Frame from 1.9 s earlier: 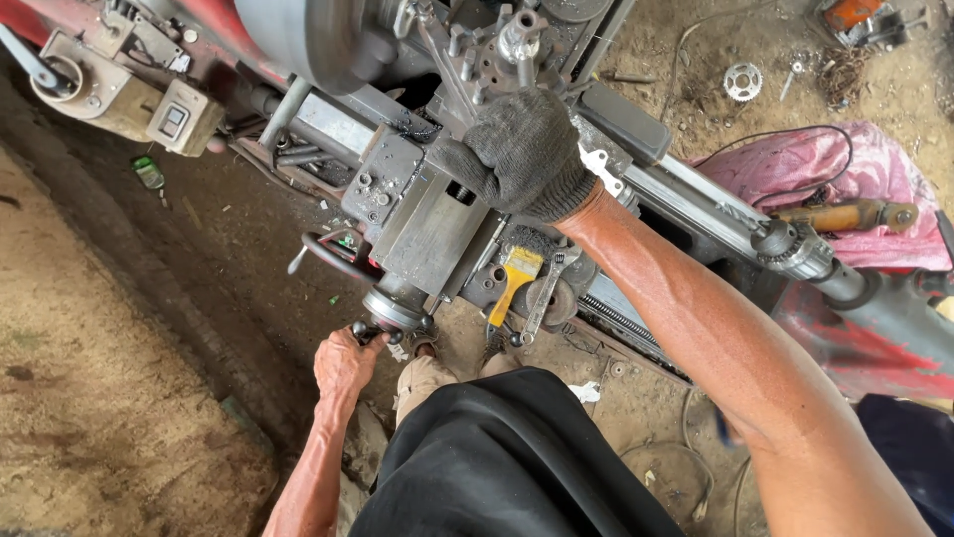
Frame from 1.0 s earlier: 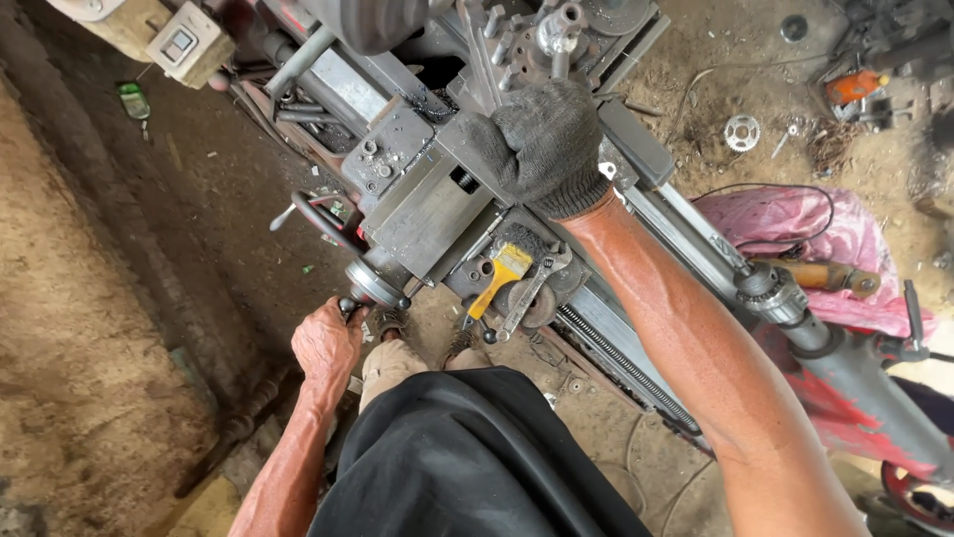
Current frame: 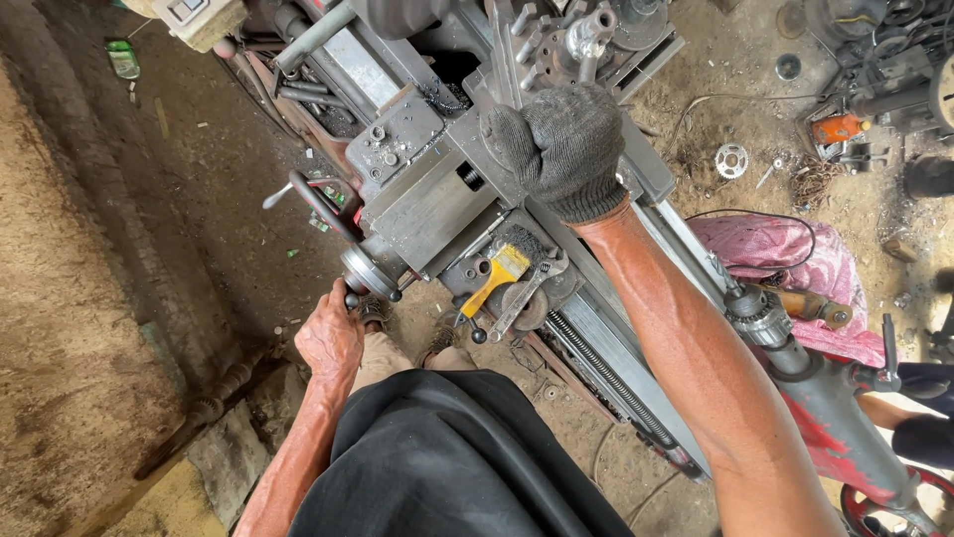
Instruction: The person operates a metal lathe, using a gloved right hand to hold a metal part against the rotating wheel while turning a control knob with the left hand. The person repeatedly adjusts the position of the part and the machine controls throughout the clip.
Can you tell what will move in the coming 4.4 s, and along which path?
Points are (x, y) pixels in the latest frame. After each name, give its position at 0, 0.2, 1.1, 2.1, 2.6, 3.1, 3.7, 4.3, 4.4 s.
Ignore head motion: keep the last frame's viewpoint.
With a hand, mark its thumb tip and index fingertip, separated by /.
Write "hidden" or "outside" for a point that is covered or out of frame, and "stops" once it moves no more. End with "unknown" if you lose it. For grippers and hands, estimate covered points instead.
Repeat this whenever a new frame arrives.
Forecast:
long steel tool bar: (504, 57) (503, 57) (504, 57) (503, 54) (507, 54) (516, 48) stops
left hand: (350, 318)/(340, 282) (352, 320)/(339, 280) (362, 324)/(336, 279) (361, 328)/(336, 283) (364, 315)/(331, 304) (367, 322)/(345, 314) (379, 314)/(361, 326) stops

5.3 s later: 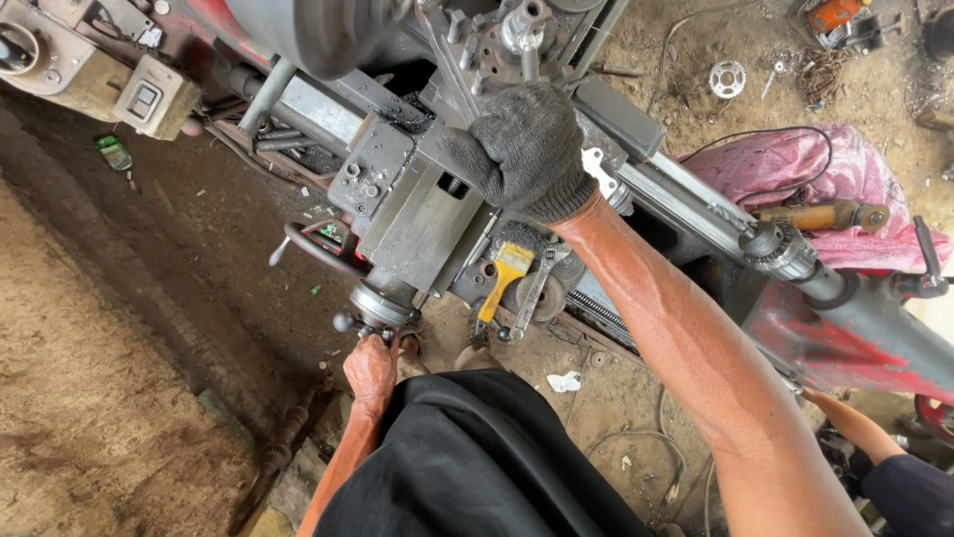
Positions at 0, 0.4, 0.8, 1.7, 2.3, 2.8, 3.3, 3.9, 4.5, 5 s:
long steel tool bar: (450, 67) (455, 61) (458, 56) (460, 51) (465, 51) (472, 45) (479, 44) (457, 42) (452, 49) (459, 56)
left hand: (400, 333)/(381, 356) (398, 331)/(379, 357) (397, 331)/(377, 352) (388, 330)/(369, 349) (376, 331)/(362, 323) (366, 334)/(366, 313) (374, 338)/(361, 308) (361, 328)/(363, 317) (377, 333)/(382, 305) (390, 337)/(346, 299)

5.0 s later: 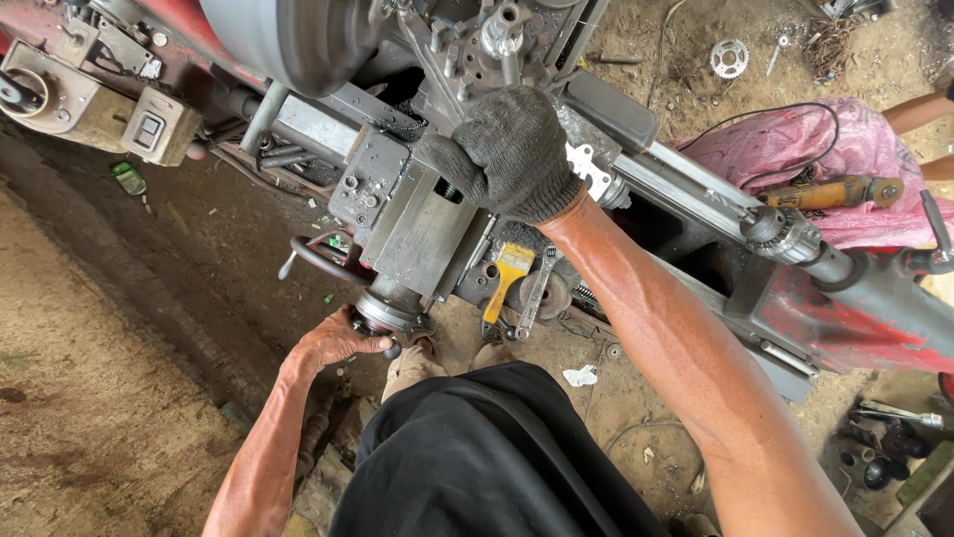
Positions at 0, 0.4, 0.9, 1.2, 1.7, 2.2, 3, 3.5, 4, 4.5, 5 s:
silver ball-crank control knob with dial: (386, 321) (386, 321) (387, 322) (378, 306) (369, 319) (374, 320) (374, 321) (375, 320) (379, 320) (397, 313) (418, 304)
long steel tool bar: (431, 72) (435, 77) (446, 74) (547, 33) (539, 55) (569, 60) (580, 63) (584, 67) (593, 66) (601, 60) (608, 55)
left hand: (393, 344)/(351, 308) (395, 345)/(348, 305) (403, 349)/(355, 312) (400, 329)/(344, 298) (392, 344)/(335, 315) (396, 340)/(332, 324) (397, 344)/(333, 326) (399, 345)/(336, 325) (402, 347)/(342, 325) unknown
right hand: (423, 143)/(479, 166) (428, 144)/(479, 165) (446, 150)/(485, 169) (506, 142)/(511, 159) (491, 161)/(500, 161) (513, 170)/(529, 177) (525, 176)/(538, 182) (531, 178)/(539, 182) (536, 177)/(539, 178) (542, 180)/(523, 173) (554, 156)/(542, 152)

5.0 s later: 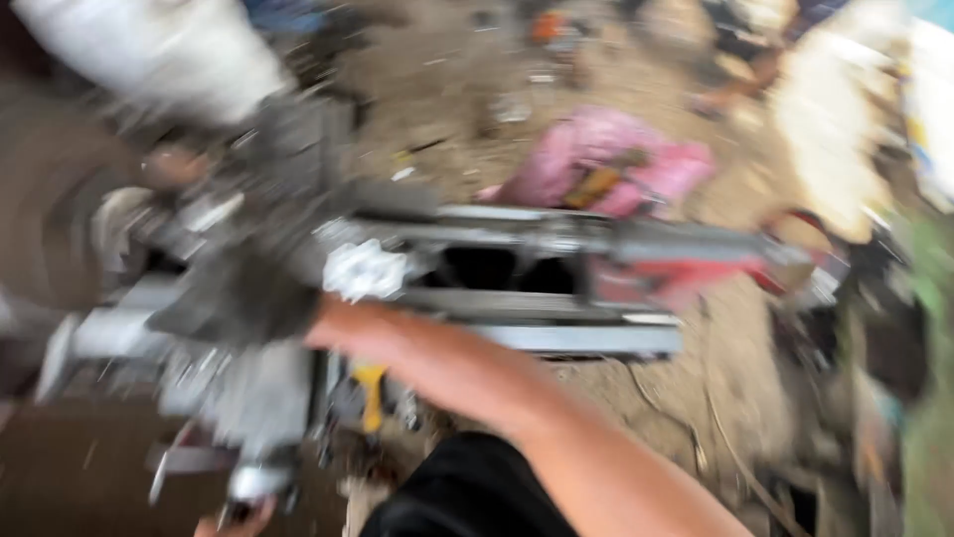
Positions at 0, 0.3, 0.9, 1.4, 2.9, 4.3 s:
silver ball-crank control knob with dial: (258, 489) (255, 466) (234, 512) (234, 521) (233, 532) (243, 523)
long steel tool bar: (137, 255) (142, 250) (50, 334) (29, 362) (34, 379) (42, 372)
left hand: (278, 490)/(263, 504) (261, 489)/(237, 527) (246, 524)/outside (249, 535)/outside outside outside
right hand: (165, 339)/(181, 331) (165, 319)/(225, 303) (92, 371)/(173, 351) (74, 382)/(144, 359) (74, 383)/(151, 370) (71, 386)/(149, 371)

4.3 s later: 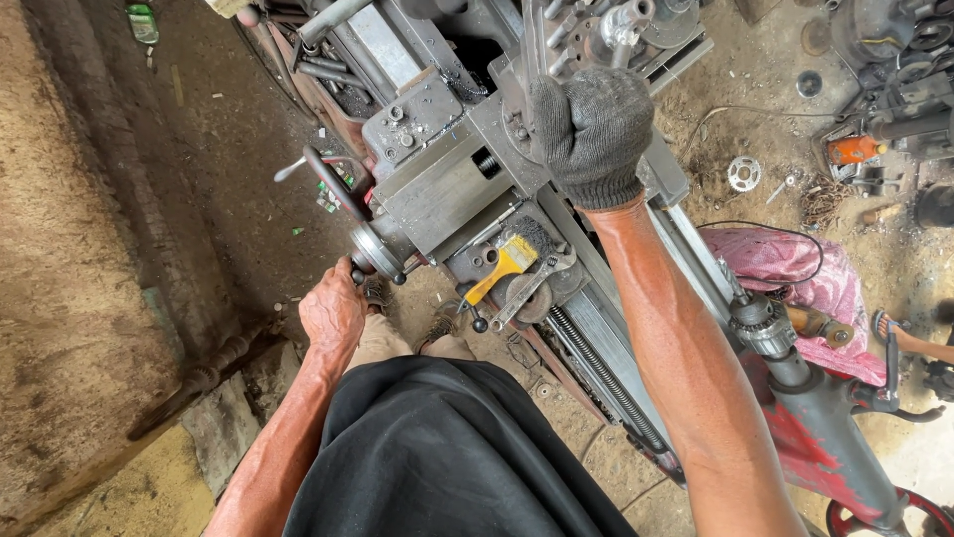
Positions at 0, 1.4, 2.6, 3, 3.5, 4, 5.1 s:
long steel tool bar: (534, 42) (553, 42) (562, 29) (579, 17) (568, 7) (538, 23) (575, 28)
left hand: (354, 294)/(347, 263) (346, 263)/(344, 263) (324, 209)/(315, 197) (328, 170)/(322, 162) (338, 195)/(354, 248) (365, 277)/(327, 301) (381, 292)/(357, 297)

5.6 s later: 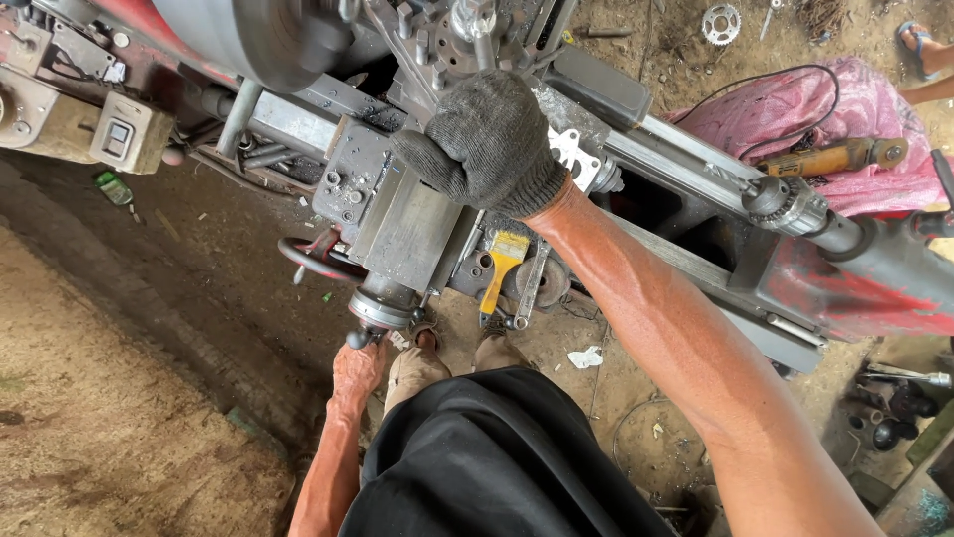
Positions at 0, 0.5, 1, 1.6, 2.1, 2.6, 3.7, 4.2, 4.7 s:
long steel tool bar: (407, 61) (401, 57) (392, 67) (383, 74) (368, 90) (370, 111) (360, 113) stops
left hand: (388, 336)/(373, 356) (345, 342)/(374, 335) (365, 347)/(379, 317) (391, 354)/(337, 326) (401, 355)/(331, 331) (395, 350)/(327, 335) (372, 341)/(360, 355) (359, 350)/(366, 355) (372, 349)/(357, 346)

